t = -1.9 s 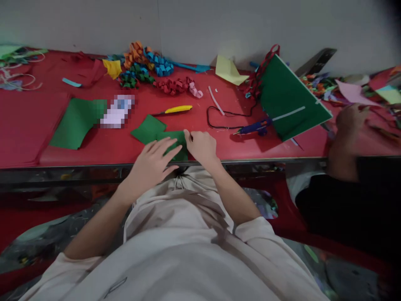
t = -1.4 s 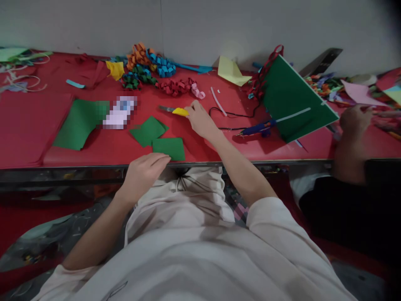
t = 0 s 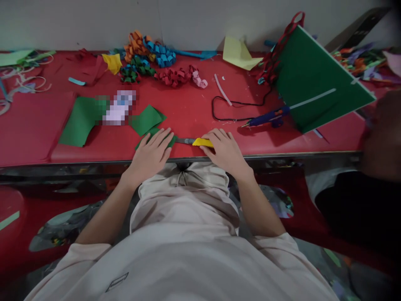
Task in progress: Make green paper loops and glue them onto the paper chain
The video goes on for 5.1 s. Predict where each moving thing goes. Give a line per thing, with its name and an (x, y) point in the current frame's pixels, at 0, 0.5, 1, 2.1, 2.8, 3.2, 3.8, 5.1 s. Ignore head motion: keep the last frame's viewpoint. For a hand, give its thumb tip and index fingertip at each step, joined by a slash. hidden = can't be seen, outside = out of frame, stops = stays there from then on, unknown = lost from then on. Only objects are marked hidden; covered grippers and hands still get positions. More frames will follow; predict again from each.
yellow utility knife: (199, 142) (201, 142) (196, 141) (200, 144) (188, 134) (184, 130) (193, 122) (194, 120)
left hand: (170, 148)/(176, 133) (169, 153)/(180, 139) (169, 154)/(179, 140) (173, 153)/(178, 135) (173, 152)/(177, 135) (172, 152)/(176, 134) (162, 158)/(169, 150) (154, 146)/(161, 145)
right hand: (202, 147)/(201, 140) (202, 146)/(201, 139) (200, 145)/(199, 138) (200, 148)/(200, 140) (189, 138)/(190, 132) (185, 134)/(186, 128) (192, 128)/(192, 119) (193, 122)/(192, 116)

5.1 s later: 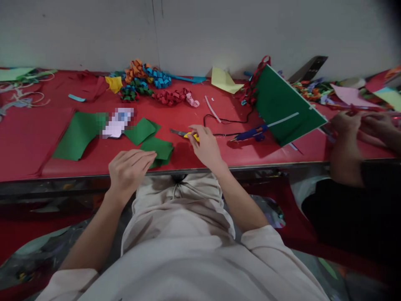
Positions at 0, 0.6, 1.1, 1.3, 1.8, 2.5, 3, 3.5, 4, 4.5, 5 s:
yellow utility knife: (189, 135) (198, 152) (192, 153) (191, 153) (190, 150) (176, 141) (171, 131) (188, 130) stops
green paper piece: (157, 151) (157, 151) (159, 152) (160, 152) (154, 150) (152, 150) (151, 149) (150, 153) (171, 151) (156, 152) (164, 172)
green paper piece: hidden hidden hidden hidden hidden hidden hidden (115, 141) (137, 132) stops
left hand: (152, 159)/(159, 158) (154, 142)/(154, 141) (155, 155)/(154, 156) (167, 156)/(171, 143) (163, 160)/(172, 147) (163, 161)/(171, 146) (164, 163)/(169, 148) (104, 150)/(103, 141) (154, 153)/(153, 152) (149, 151)/(145, 156) (159, 166)/(159, 155)
right hand: (188, 137)/(187, 132) (214, 157)/(204, 149) (200, 157)/(194, 150) (195, 156)/(193, 149) (193, 153)/(191, 147) (180, 143)/(178, 139) (176, 133)/(175, 129) (164, 167)/(159, 157) (181, 141)/(186, 144) (178, 147)/(172, 144) (167, 173)/(165, 155)

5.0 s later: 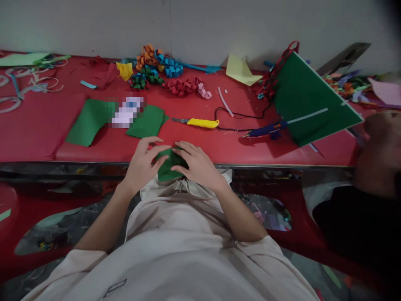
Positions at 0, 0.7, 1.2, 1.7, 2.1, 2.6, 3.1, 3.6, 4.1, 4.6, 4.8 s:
yellow utility knife: (198, 123) (197, 122) (221, 152) (198, 144) (187, 142) (188, 139) (183, 135) (168, 128) (184, 109) (223, 114) (223, 114)
green paper piece: (170, 165) (170, 147) (167, 148) (164, 139) (158, 139) (155, 143) (156, 142) (155, 141) (154, 143) (153, 125) (162, 123)
left hand: (166, 158)/(167, 147) (161, 159)/(166, 158) (162, 139)/(161, 138) (155, 154)/(166, 150) (164, 148)/(170, 135) (159, 151)/(169, 138) (159, 152)/(170, 137) (159, 151)/(169, 139) (158, 163)/(162, 151) (142, 119)/(140, 123) (138, 106)/(136, 112)
right hand: (174, 166)/(172, 148) (204, 128)/(200, 117) (238, 154)/(226, 145) (210, 148)/(202, 141) (195, 146)/(191, 137) (195, 143)/(193, 137) (187, 138)/(185, 132) (172, 132)/(171, 126) (182, 112)/(186, 108) (164, 127)/(163, 121) (168, 116)/(169, 109)

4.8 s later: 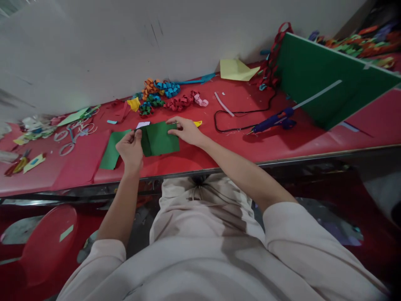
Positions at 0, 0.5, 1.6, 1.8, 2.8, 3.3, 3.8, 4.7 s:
green paper piece: (164, 139) (178, 124) (183, 128) (182, 130) (184, 129) (183, 129) (183, 125) (183, 130)
green paper piece: (144, 141) (164, 150) stops
left hand: (141, 131)/(142, 135) (172, 122)/(172, 116) (179, 120)/(180, 119) (179, 121)/(179, 120) (180, 121)/(180, 121) (178, 118)/(180, 120) (178, 121)/(177, 119) (180, 121)/(179, 121)

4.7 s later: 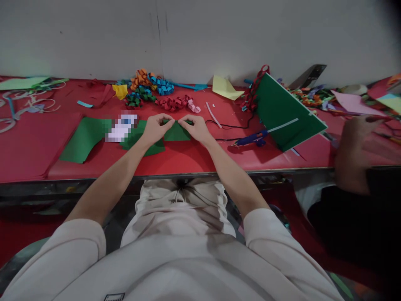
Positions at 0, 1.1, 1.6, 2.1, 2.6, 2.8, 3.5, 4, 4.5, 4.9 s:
green paper piece: (177, 131) (180, 121) (179, 121) (177, 121) (177, 120) (177, 122) (177, 126) (177, 128) (178, 124) (175, 122)
left hand: (176, 121)/(174, 121) (180, 125)/(178, 125) (179, 121)/(171, 109) (174, 119)/(171, 119) (173, 118)/(172, 119) (175, 119)/(173, 119) (174, 118)/(173, 119) (172, 116)/(174, 121) (178, 126)/(173, 112) (175, 120)/(172, 121)
right hand: (179, 122)/(178, 124) (184, 115)/(183, 121) (187, 111)/(182, 118) (182, 123)/(181, 114) (179, 120)/(180, 119) (181, 117)/(182, 121) (180, 119)/(180, 125) (182, 120)/(182, 124) (184, 116)/(184, 121) (178, 123)/(179, 118)

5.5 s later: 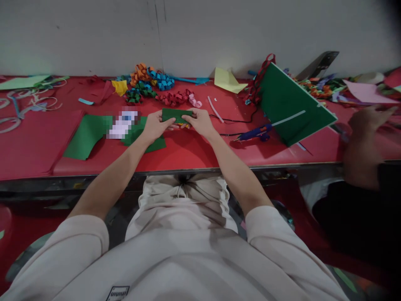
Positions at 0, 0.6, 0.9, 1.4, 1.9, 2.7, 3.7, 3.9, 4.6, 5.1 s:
green paper piece: (177, 116) (174, 112) (175, 115) (175, 118) (177, 119) (177, 119) (177, 117) (178, 119) (178, 153) (178, 151)
left hand: (177, 119)/(175, 116) (172, 115)/(172, 113) (173, 113)/(171, 115) (169, 113)/(172, 114) (174, 118)/(173, 116) (175, 113)/(176, 118) (173, 110)/(174, 116) (179, 116)/(176, 117) (174, 151)/(174, 152) (175, 155)/(175, 148)
right hand: (180, 115)/(182, 116) (180, 114)/(180, 113) (181, 114)/(178, 112) (185, 116)/(177, 115) (180, 118)/(178, 116) (178, 115)/(180, 119) (181, 112)/(179, 114) (180, 114)/(181, 118) (183, 152)/(180, 149) (187, 150)/(185, 149)

